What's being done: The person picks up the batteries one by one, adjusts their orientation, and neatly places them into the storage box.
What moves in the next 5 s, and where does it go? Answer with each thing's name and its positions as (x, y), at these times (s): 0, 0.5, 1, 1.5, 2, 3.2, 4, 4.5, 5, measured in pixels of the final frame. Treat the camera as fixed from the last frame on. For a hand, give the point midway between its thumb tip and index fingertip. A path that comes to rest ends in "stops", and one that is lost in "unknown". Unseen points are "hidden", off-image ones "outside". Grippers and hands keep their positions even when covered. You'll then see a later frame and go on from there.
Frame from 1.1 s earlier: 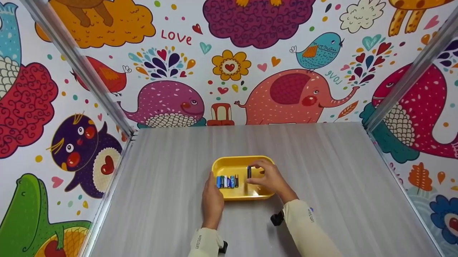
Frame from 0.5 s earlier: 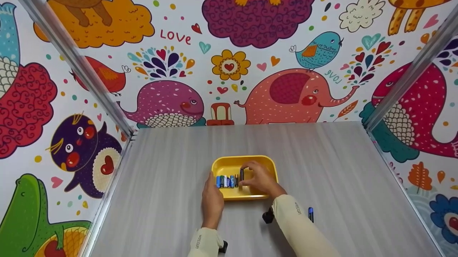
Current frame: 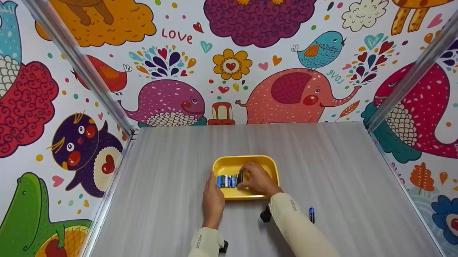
right hand: (238, 182) (238, 183) (237, 184) (237, 185) (237, 176) (288, 175) (310, 205) (310, 219) (309, 218)

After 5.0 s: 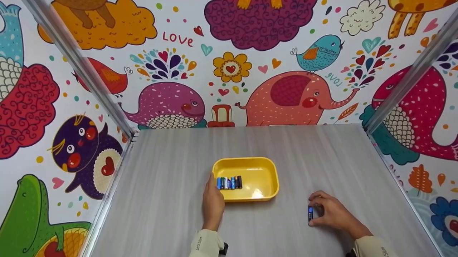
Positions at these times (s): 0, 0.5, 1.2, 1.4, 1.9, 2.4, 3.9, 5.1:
blue and black battery: (311, 213) (310, 212) (298, 200) (294, 196) (284, 187) (269, 179) (244, 178) (243, 181)
right hand: (309, 220) (307, 218) (296, 205) (292, 201) (282, 193) (265, 183) (242, 183) (240, 186)

